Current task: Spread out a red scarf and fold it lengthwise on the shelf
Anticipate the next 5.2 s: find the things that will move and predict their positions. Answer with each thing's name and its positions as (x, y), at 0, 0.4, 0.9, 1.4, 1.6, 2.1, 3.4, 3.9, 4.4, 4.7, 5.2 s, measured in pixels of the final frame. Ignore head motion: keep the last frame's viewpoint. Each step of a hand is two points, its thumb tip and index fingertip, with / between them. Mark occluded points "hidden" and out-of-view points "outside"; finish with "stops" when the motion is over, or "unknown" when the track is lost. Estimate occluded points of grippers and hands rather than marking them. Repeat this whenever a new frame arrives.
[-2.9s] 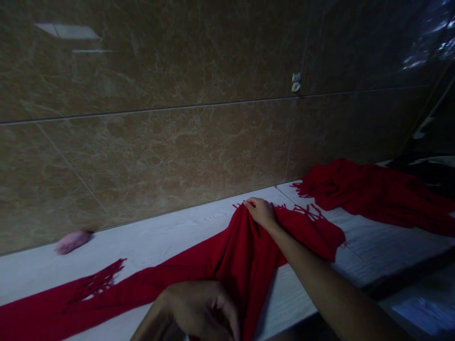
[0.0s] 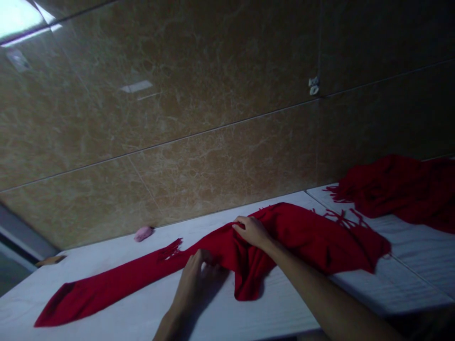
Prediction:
red fringed scarf: (238, 254) (236, 252) (231, 243) (236, 253) (239, 261) (246, 254) (233, 279) (240, 275) stops
left hand: (218, 267)/(215, 261) (206, 262)/(210, 259) (159, 256)/(157, 255) (222, 293)/(224, 299) (260, 306)/(263, 308) (254, 295)/(256, 286) (199, 291)/(196, 315) unknown
right hand: (233, 225)/(233, 227) (237, 221)/(235, 223) (243, 216)/(243, 218) (245, 215)/(245, 218) (247, 211)/(246, 213) (257, 207)/(252, 202) (216, 251)/(217, 251) (241, 211)/(241, 213) (243, 213)/(243, 214) (241, 214)/(238, 213) (242, 213)/(239, 213)

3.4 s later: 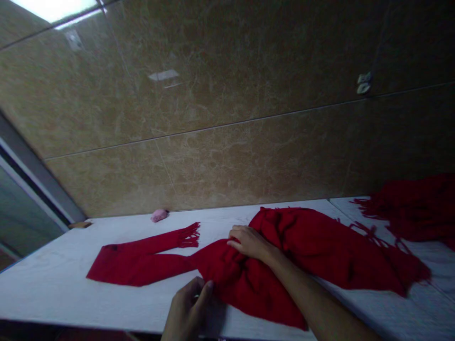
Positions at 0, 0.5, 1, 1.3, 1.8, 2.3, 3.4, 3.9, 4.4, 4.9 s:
red fringed scarf: (245, 275) (250, 272) (252, 270) (253, 270) (253, 271) (255, 276) (248, 269) (246, 269) (255, 251) (258, 257)
right hand: (228, 244)/(230, 244) (257, 209)/(256, 211) (259, 211)/(258, 212) (257, 212)/(254, 211) (258, 211)/(254, 211) (231, 229)/(227, 223) (261, 207)/(259, 212) (257, 209)/(256, 215) (289, 194)/(284, 198) (279, 201)/(277, 198)

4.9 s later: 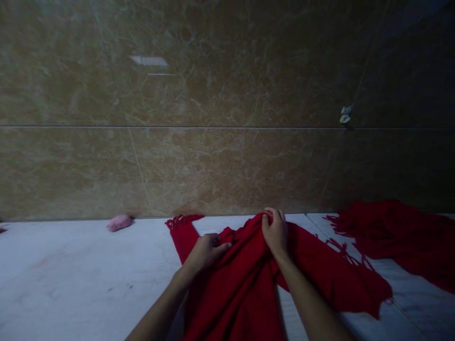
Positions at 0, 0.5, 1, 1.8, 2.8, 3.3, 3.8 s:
left hand: (229, 243)/(220, 250) (227, 229)/(223, 246) (215, 222)/(213, 233) (204, 214)/(212, 229) (205, 215)/(208, 220) (220, 222)/(220, 226) (205, 219)/(207, 223)
right hand: (266, 215)/(263, 211) (231, 239)/(232, 234) (236, 226)/(244, 237) (266, 208)/(261, 210) (243, 220)/(240, 227) (230, 239)/(226, 241) (248, 218)/(246, 217)

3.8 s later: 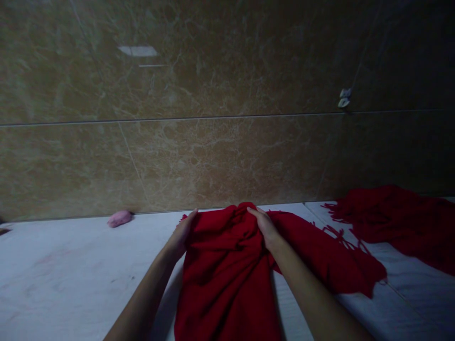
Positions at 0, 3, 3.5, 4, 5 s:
left hand: (203, 212)/(205, 216) (204, 220)/(204, 213) (216, 235)/(209, 239) (195, 209)/(195, 216) (193, 223)/(191, 216)
right hand: (245, 209)/(243, 208) (248, 214)/(244, 209) (232, 234)/(242, 238) (256, 203)/(251, 207) (237, 220)/(235, 220)

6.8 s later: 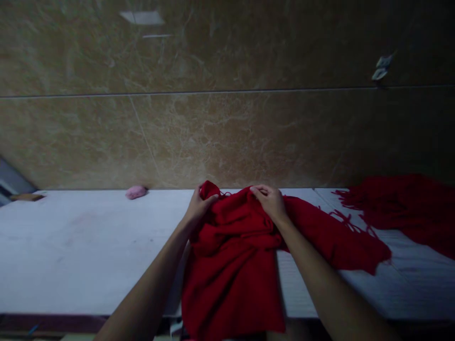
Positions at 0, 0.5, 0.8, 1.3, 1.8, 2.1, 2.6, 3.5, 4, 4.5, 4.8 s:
left hand: (219, 195)/(210, 185) (197, 197)/(201, 194) (197, 202)/(201, 200) (189, 201)/(193, 200) stops
right hand: (252, 188)/(251, 191) (253, 193)/(251, 191) (254, 194)/(251, 192) (252, 196)/(248, 194) (250, 197)/(246, 195) stops

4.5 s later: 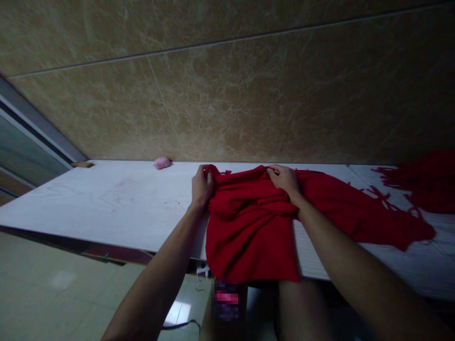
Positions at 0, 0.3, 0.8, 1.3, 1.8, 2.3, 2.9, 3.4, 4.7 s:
left hand: (209, 172)/(211, 169) (209, 171)/(212, 168) (210, 172)/(213, 169) (211, 173)/(213, 169) (210, 173)/(213, 169) (210, 172)/(212, 169) (210, 172)/(212, 169) (210, 172)/(213, 169) (240, 187)/(243, 178)
right hand: (267, 170)/(263, 169) (268, 170)/(264, 168) (268, 170)/(265, 169) (269, 170)/(264, 169) (269, 170)/(264, 169) (268, 170)/(264, 169) (268, 170)/(264, 169) (269, 170)/(265, 168) (252, 172)/(246, 171)

